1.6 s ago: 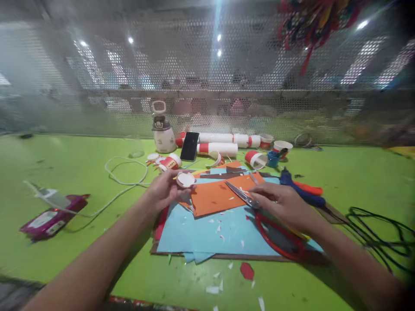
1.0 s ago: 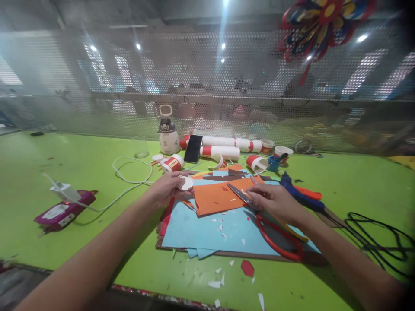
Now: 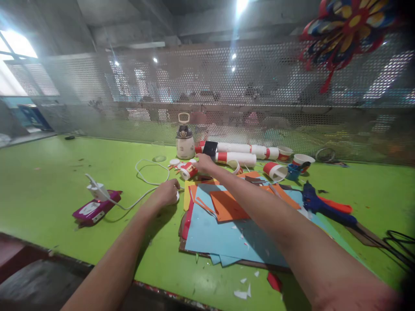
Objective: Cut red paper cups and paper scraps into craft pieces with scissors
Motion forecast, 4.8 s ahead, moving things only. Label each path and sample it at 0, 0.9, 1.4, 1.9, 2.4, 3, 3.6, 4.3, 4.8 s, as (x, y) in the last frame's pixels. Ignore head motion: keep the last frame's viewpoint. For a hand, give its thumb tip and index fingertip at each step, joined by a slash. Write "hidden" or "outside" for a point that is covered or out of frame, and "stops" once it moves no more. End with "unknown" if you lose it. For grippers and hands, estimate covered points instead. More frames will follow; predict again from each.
red and white paper cup: (189, 170) (256, 185) (249, 176) (237, 168) (235, 167) (241, 177) (243, 180) (239, 181) (242, 187)
large scissors with red and yellow handles: (285, 223) (285, 223) (285, 223) (282, 223) (299, 212) (297, 227) (284, 226) (299, 233) (301, 237)
left hand: (182, 188)/(180, 185) (240, 179)/(250, 189) (239, 177)/(240, 178) (232, 177)/(223, 157) (228, 183)/(229, 163) (235, 178)/(227, 163) (233, 178)/(227, 162) (227, 177)/(227, 158) (231, 184)/(233, 165)
right hand: (191, 160)/(192, 156) (264, 168)/(259, 162) (272, 183)/(269, 177) (296, 232)/(278, 218) (296, 221)/(286, 209) (294, 240)/(275, 220) (296, 234)/(273, 214) (295, 245)/(276, 224) (295, 247)/(277, 232)

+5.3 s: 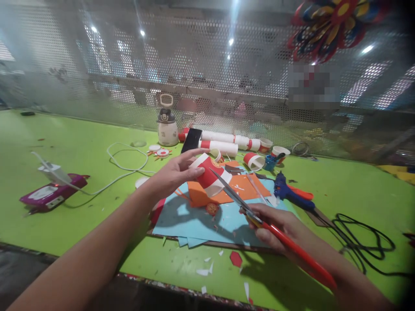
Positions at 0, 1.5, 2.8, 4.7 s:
red and white paper cup: (210, 175) (193, 158) (175, 145) (176, 145)
large scissors with red and yellow handles: (257, 220) (254, 212) (243, 208) (243, 208)
left hand: (204, 170)/(209, 152) (188, 148)/(194, 146) (165, 134)/(172, 135) (166, 134)/(173, 136)
right hand: (252, 230)/(240, 215) (211, 208)/(207, 201) (207, 156)/(206, 151) unknown

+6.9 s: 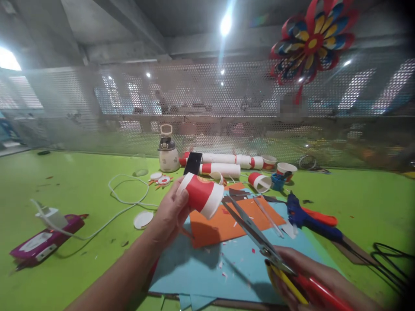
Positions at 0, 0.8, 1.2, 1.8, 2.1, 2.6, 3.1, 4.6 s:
red and white paper cup: (202, 195) (212, 210) (216, 215) (217, 216) (217, 217) (218, 217) (221, 221) (204, 199)
large scissors with red and yellow handles: hidden (281, 277) (282, 284) (285, 288) (284, 293) (286, 297) (282, 301) hidden
left hand: (189, 189)/(196, 178) (199, 201)/(208, 188) (201, 205)/(210, 188) (204, 206)/(212, 193) (206, 207)/(213, 194) (206, 208)/(215, 194) (208, 213)/(215, 195) (200, 201)/(196, 179)

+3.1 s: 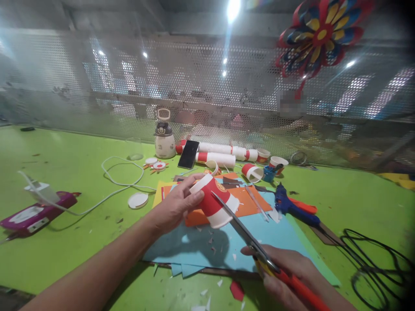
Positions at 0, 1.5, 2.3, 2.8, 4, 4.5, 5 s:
red and white paper cup: (215, 200) (200, 181) (210, 187) (213, 191) (221, 193) stops
large scissors with red and yellow handles: (266, 259) hidden (257, 241) (256, 240) (262, 240) (261, 244) (258, 245)
left hand: (204, 193)/(211, 178) (197, 182)/(194, 163) (211, 199)/(204, 177) (215, 203)/(209, 179) (217, 209)/(217, 182) (217, 202)/(218, 181) (218, 205)/(215, 179)

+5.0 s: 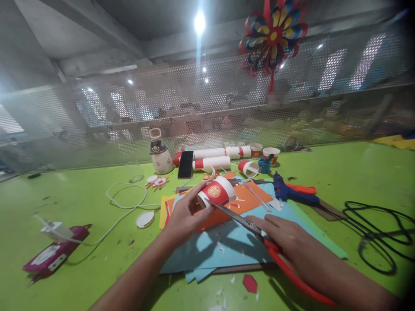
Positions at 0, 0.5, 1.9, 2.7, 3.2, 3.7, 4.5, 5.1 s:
left hand: (214, 206)/(209, 182) (215, 205)/(209, 184) (206, 194)/(212, 188) (206, 194)/(208, 186) (204, 193)/(206, 184) (199, 191)/(207, 190) (203, 191)/(209, 190) (206, 194)/(210, 192)
right hand: (267, 240)/(245, 224) (266, 242)/(247, 232) (265, 239)/(246, 226) (257, 243)/(244, 240) (257, 241)/(242, 236) (259, 240)/(244, 240) (254, 242)/(241, 232) (257, 244)/(242, 228)

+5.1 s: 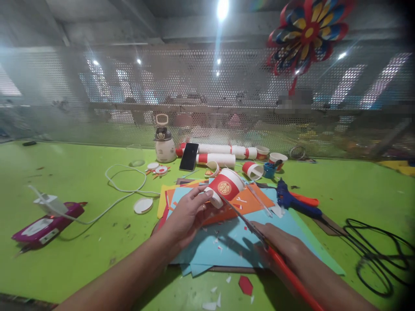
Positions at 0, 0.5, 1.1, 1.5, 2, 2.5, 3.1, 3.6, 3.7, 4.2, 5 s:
left hand: (214, 190)/(217, 189) (214, 192)/(217, 189) (215, 192)/(216, 189) (215, 193)/(214, 189) (220, 196)/(217, 188) (216, 193)/(215, 187) (215, 194)/(212, 186) (217, 197)/(214, 187) (216, 194)/(214, 188) stops
right hand: (259, 248)/(244, 230) (257, 245)/(243, 229) (257, 247)/(244, 231) (257, 247)/(244, 240) (257, 249)/(249, 249) (257, 247)/(244, 236) (258, 248)/(244, 241) unknown

